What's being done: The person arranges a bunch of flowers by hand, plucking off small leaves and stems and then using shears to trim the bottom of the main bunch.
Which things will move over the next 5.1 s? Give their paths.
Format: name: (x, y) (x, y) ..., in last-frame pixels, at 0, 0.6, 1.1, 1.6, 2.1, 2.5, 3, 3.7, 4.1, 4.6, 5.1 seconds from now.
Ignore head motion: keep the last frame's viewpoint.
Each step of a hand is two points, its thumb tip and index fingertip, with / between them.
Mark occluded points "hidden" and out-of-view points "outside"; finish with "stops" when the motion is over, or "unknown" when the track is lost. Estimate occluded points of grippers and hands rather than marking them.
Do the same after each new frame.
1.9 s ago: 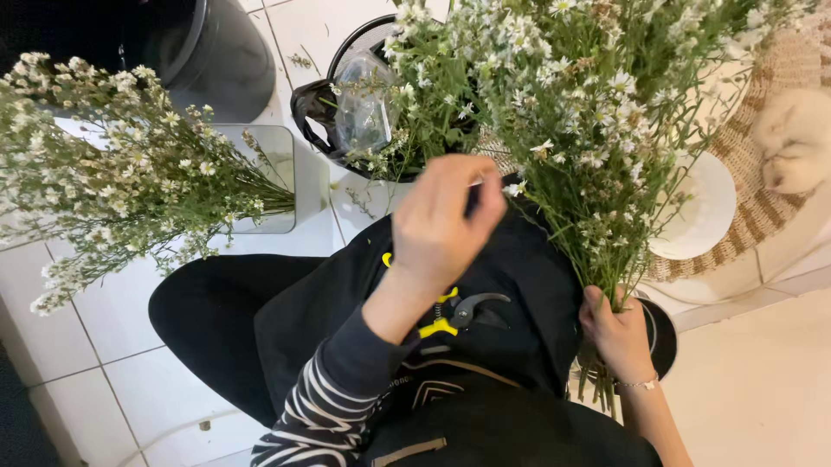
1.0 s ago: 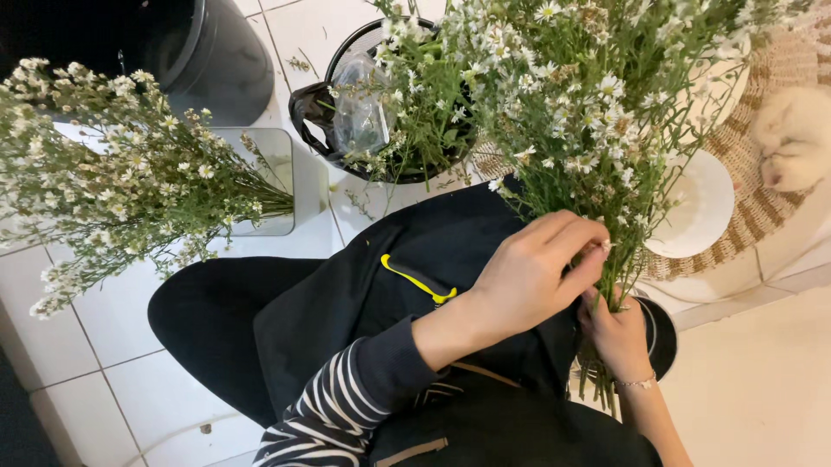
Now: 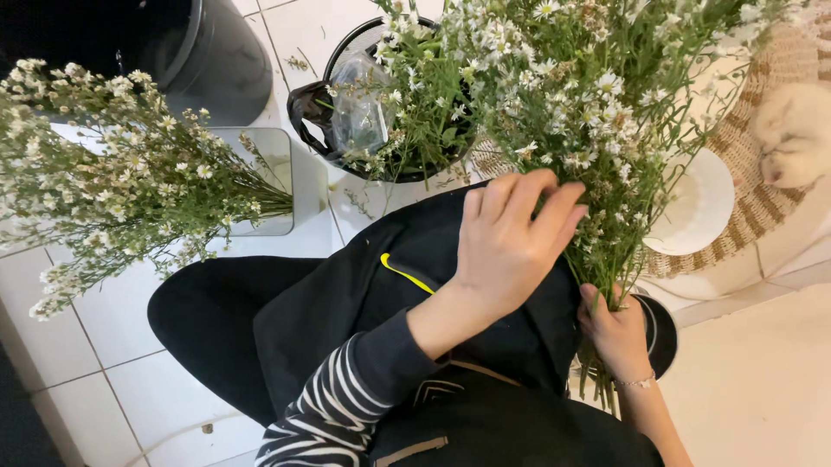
left hand: (580, 200)/(578, 188) (572, 191)/(562, 191) (563, 207)/(563, 207) (428, 144)/(422, 132) (602, 198)/(593, 189) (589, 203)/(578, 205) (585, 210)/(579, 209) (407, 142)/(403, 126) (614, 209)/(614, 203) (604, 193)/(604, 201) (605, 205)/(598, 213)

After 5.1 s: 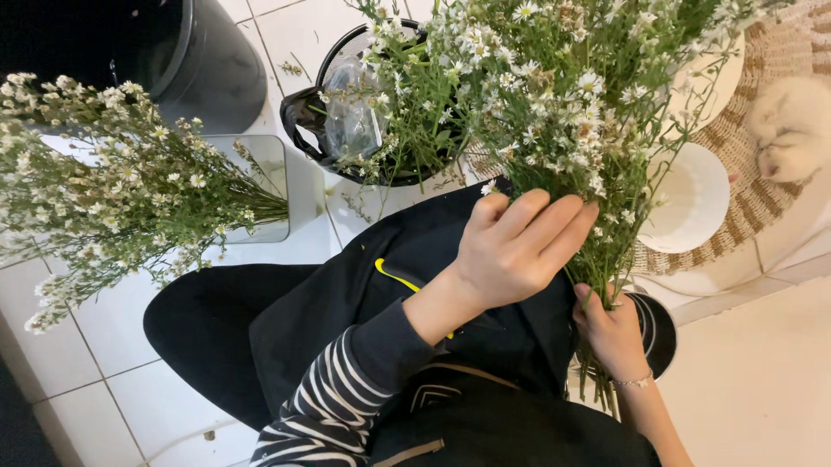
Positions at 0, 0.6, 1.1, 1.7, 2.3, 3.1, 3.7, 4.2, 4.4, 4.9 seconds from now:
left hand: (588, 209)/(583, 217) (401, 138)/(392, 141) (572, 193)/(582, 187) (568, 192)/(566, 198) (546, 187)/(547, 212) (550, 158)/(555, 149) (574, 133)/(583, 161) (529, 131)/(532, 119) (514, 172)/(540, 147) (546, 153)/(636, 107)

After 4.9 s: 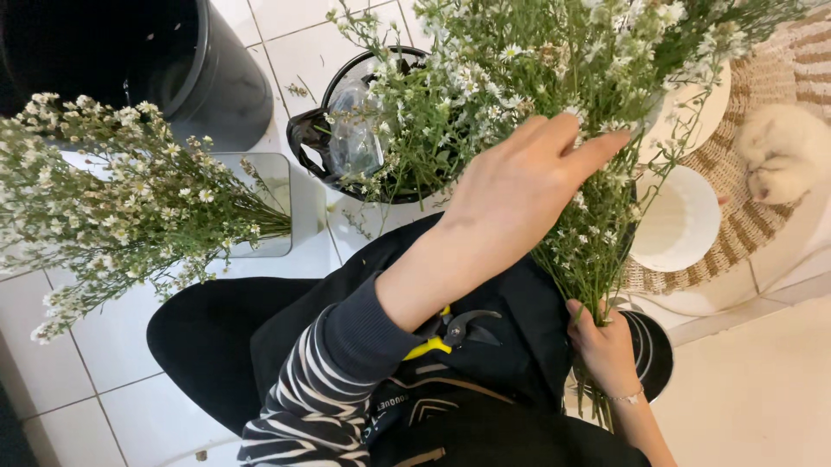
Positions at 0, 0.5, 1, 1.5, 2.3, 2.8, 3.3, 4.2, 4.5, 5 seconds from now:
left hand: (539, 170)/(620, 129) (577, 144)/(584, 169) (569, 151)/(567, 165) (329, 136)/(321, 114) (489, 117)/(505, 110) (498, 121)/(496, 129) (486, 149)/(481, 148) (441, 218)/(443, 221) (449, 196)/(451, 192) (451, 298)/(445, 282)
right hand: (573, 305)/(586, 329) (572, 304)/(587, 328) (572, 304)/(575, 323) (577, 301)/(582, 321) (574, 306)/(575, 326) (574, 306)/(582, 328) (578, 304)/(588, 326) (610, 286)/(588, 313) stops

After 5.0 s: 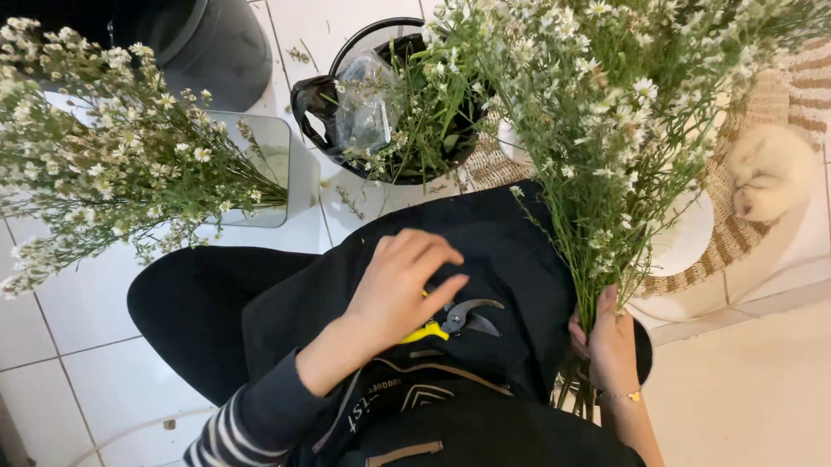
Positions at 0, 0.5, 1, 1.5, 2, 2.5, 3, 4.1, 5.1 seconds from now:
large bunch of white daisies: (613, 132) (617, 132) (612, 123) (606, 121) (602, 123) (597, 126) (595, 129) (603, 129) (561, 138)
yellow-handled pruning shears: (439, 318) (435, 318) (511, 278) (515, 269) (509, 262) (511, 266) (507, 270) (443, 342) (441, 346)
left hand: (463, 281)/(457, 265) (417, 353)/(446, 283) (497, 330)/(498, 263) (512, 324)/(506, 257) (510, 317)/(493, 251) (506, 321)/(504, 255) (498, 320)/(503, 291) (444, 380)/(447, 329) (531, 186)/(535, 199)
right hand: (611, 282)/(580, 319) (615, 284)/(581, 320) (611, 281)/(585, 329) (608, 283)/(589, 324) (606, 291)/(596, 284) (610, 285)/(594, 317) (612, 283)/(589, 315) (608, 287)/(584, 322) (576, 310)/(573, 331)

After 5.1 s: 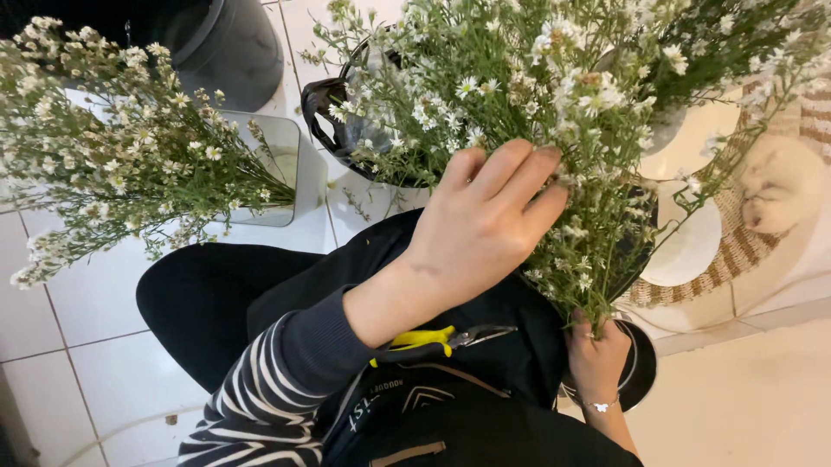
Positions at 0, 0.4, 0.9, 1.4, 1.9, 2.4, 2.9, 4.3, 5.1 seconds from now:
large bunch of white daisies: (571, 140) (570, 140) (572, 140) (576, 139) (567, 139) (567, 140) (588, 141) (592, 146) (593, 146)
left hand: (543, 182)/(547, 195) (542, 187)/(536, 208) (557, 198)/(552, 209) (518, 203)/(510, 188) (546, 223)/(549, 221) (564, 203)/(552, 219) (387, 138)/(396, 137) (560, 196)/(546, 190) (531, 172)/(533, 186)
right hand: (583, 313)/(579, 335) (584, 314)/(581, 336) (586, 314)/(573, 324) (587, 310)/(571, 318) (585, 316)/(572, 313) (585, 314)/(570, 315) (592, 310)/(594, 338) (597, 309)/(583, 323) (599, 306)/(595, 336)

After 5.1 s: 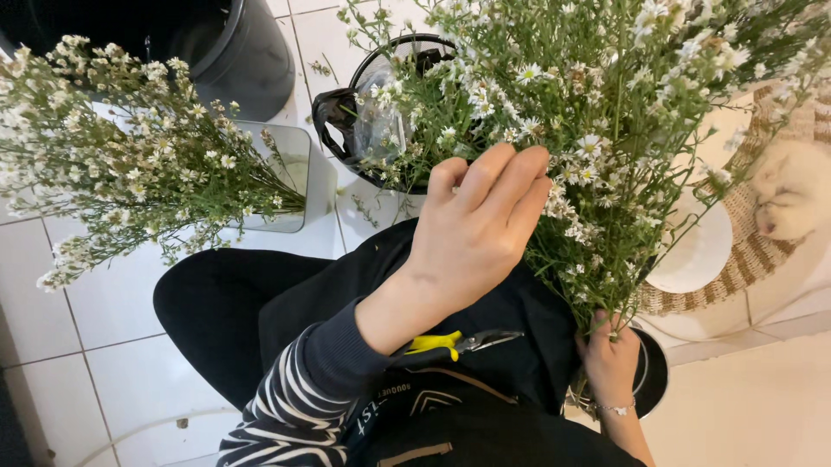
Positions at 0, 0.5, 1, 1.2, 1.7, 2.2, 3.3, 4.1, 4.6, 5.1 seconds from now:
large bunch of white daisies: (597, 153) (601, 152) (612, 153) (628, 149) (626, 148) (619, 150) (624, 147) (610, 147) stops
left hand: (529, 179)/(532, 192) (538, 175)/(538, 186) (520, 136)/(495, 153) (460, 135)/(461, 133) (412, 140)/(406, 138) (532, 160)/(507, 187) (462, 139)/(449, 124) (529, 120)/(553, 139) (514, 113)/(522, 141) (524, 132)/(525, 149)
right hand: (605, 312)/(601, 343) (606, 313)/(607, 343) (614, 314)/(608, 346) (624, 308)/(611, 339) (626, 308)/(610, 337) (618, 308)/(615, 341) (621, 306)/(613, 341) (608, 314)/(606, 344) stops

